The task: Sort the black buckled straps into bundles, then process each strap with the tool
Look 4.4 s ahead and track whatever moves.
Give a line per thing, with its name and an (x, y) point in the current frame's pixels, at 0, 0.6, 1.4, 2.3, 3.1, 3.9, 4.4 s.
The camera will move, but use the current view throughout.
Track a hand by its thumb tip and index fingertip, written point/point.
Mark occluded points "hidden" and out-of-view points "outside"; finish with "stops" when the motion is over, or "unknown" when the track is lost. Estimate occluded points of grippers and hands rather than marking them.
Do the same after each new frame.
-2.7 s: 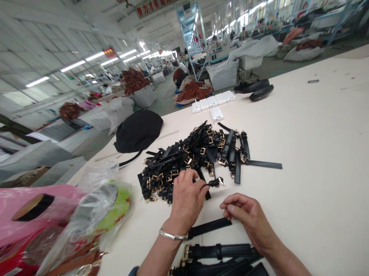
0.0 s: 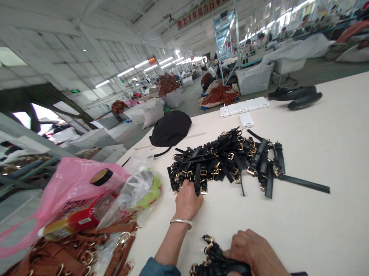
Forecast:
black buckled strap: (187, 182) (237, 237) (219, 247) hidden hidden hidden hidden
black buckled strap: (197, 179) (197, 179) (197, 201) (206, 220) (201, 223) stops
black buckled strap: hidden hidden hidden hidden (198, 173) (238, 210) (238, 210)
black buckled strap: hidden hidden hidden hidden hidden (198, 185) (241, 197)
left hand: (199, 194)/(197, 192) (220, 256)/(229, 240) (196, 187)/(190, 179) outside/(248, 269) (199, 173)/(197, 168) (197, 192)/(199, 184) (228, 210)/(232, 206)
right hand: (226, 274)/(230, 265) (240, 260)/(233, 259) (238, 245)/(232, 249) (241, 245)/(227, 231) (241, 239)/(231, 233) (230, 246)/(226, 240) (230, 246)/(226, 240)

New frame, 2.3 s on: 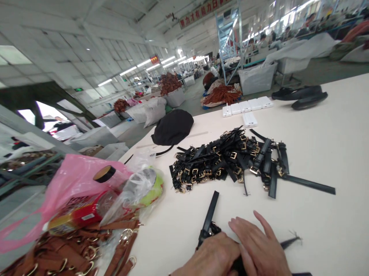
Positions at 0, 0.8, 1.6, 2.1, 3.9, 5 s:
black buckled strap: (209, 219) (188, 230) stops
black buckled strap: hidden (201, 172) (244, 208) (244, 208) hidden hidden
black buckled strap: hidden hidden (200, 183) (244, 196) hidden hidden
small bunch of black buckled straps: hidden hidden hidden hidden (184, 181) (177, 183)
left hand: (234, 275)/(252, 269) (202, 172)/(200, 167) (199, 191)/(202, 183) (231, 209)/(235, 205) (185, 186)/(183, 183) (179, 180)/(175, 177)
right hand: (245, 244)/(231, 230) (244, 238)/(234, 232) (234, 245)/(229, 239) (233, 245)/(229, 239) (236, 243)/(231, 237) (236, 244)/(230, 228)

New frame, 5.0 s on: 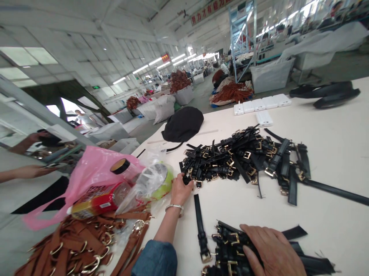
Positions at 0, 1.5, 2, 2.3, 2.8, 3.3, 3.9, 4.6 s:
small bunch of black buckled straps: (187, 179) (193, 176) (194, 200) (200, 211) (247, 216) hidden hidden hidden
black buckled strap: hidden hidden hidden hidden hidden (210, 168) (198, 178) (279, 216)
left hand: (189, 176)/(185, 173) (198, 183)/(194, 173) (191, 208)/(192, 199) (194, 215)/(194, 209) (237, 224)/(246, 213) (213, 173)/(216, 164) (204, 172)/(201, 169) (273, 207)/(273, 222)
right hand: (249, 246)/(243, 230) (251, 244)/(246, 228) (251, 243)/(247, 227) (253, 243)/(248, 227) (289, 241)/(309, 216) (257, 237)/(252, 226) (257, 236)/(252, 224) (257, 242)/(252, 224)

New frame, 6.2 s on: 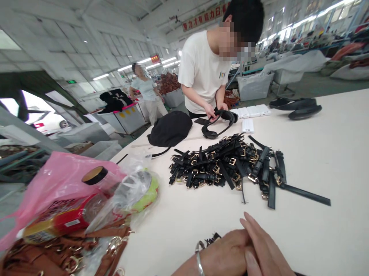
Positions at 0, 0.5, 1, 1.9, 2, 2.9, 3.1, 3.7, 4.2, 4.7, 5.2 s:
small bunch of black buckled straps: hidden (212, 178) (215, 181) (228, 236) (234, 235) (255, 220) (278, 229) hidden hidden hidden hidden
black buckled strap: hidden hidden hidden hidden hidden hidden hidden (258, 181) (243, 199) (263, 225) (263, 225)
black buckled strap: hidden hidden hidden hidden hidden hidden hidden hidden hidden (249, 202) (216, 213)
left hand: (259, 257)/(262, 260) (214, 173)/(212, 177) (222, 179)/(216, 169) (234, 229)/(237, 223) (243, 236)/(245, 218) (256, 243)/(268, 211) (252, 224)/(260, 223) (260, 191)/(258, 180) (251, 198)/(242, 205) (234, 207)/(244, 203) (225, 207)/(224, 206)
right hand: (248, 250)/(246, 223) (235, 253)/(232, 239) (237, 255)/(232, 242) (239, 253)/(235, 241) (245, 248)/(235, 236) (259, 254)/(252, 243) (254, 249)/(253, 218) (243, 246)/(237, 233) (245, 249)/(238, 236) (244, 246)/(237, 230) (246, 249)/(239, 235)

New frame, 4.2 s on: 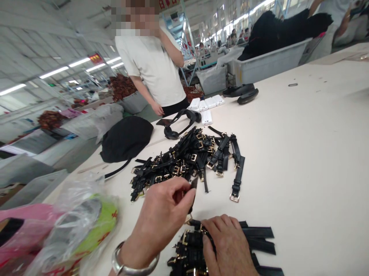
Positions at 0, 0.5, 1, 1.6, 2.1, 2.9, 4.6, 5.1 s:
black buckled strap: (193, 195) (214, 213) (214, 213) (214, 213) hidden hidden hidden hidden
black buckled strap: hidden (211, 192) (171, 220) (214, 219) hidden hidden hidden hidden
black buckled strap: (238, 179) (238, 179) (238, 179) (238, 179) (238, 179) (229, 164) hidden hidden
left hand: (199, 191)/(192, 202) (198, 202)/(207, 194) (180, 209)/(181, 208) (215, 218)/(219, 214) (218, 187)/(219, 190) (216, 172)/(219, 171) unknown
right hand: (208, 240)/(202, 230) (207, 238)/(201, 225) (209, 240)/(202, 229) (210, 245)/(199, 236) (204, 239)/(204, 208) (203, 241)/(204, 219) (210, 241)/(207, 226) (210, 239)/(208, 224)

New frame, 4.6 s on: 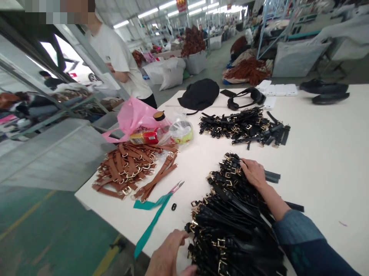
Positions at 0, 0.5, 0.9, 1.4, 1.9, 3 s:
stack of aligned black buckled straps: (234, 222) (234, 222) (234, 222) (234, 222) (236, 229) (234, 225)
right hand: (242, 163)/(240, 160) (242, 163)/(241, 160) (242, 163)/(241, 160) (242, 163)/(240, 160) (242, 162)/(241, 160) (228, 172)/(233, 170)

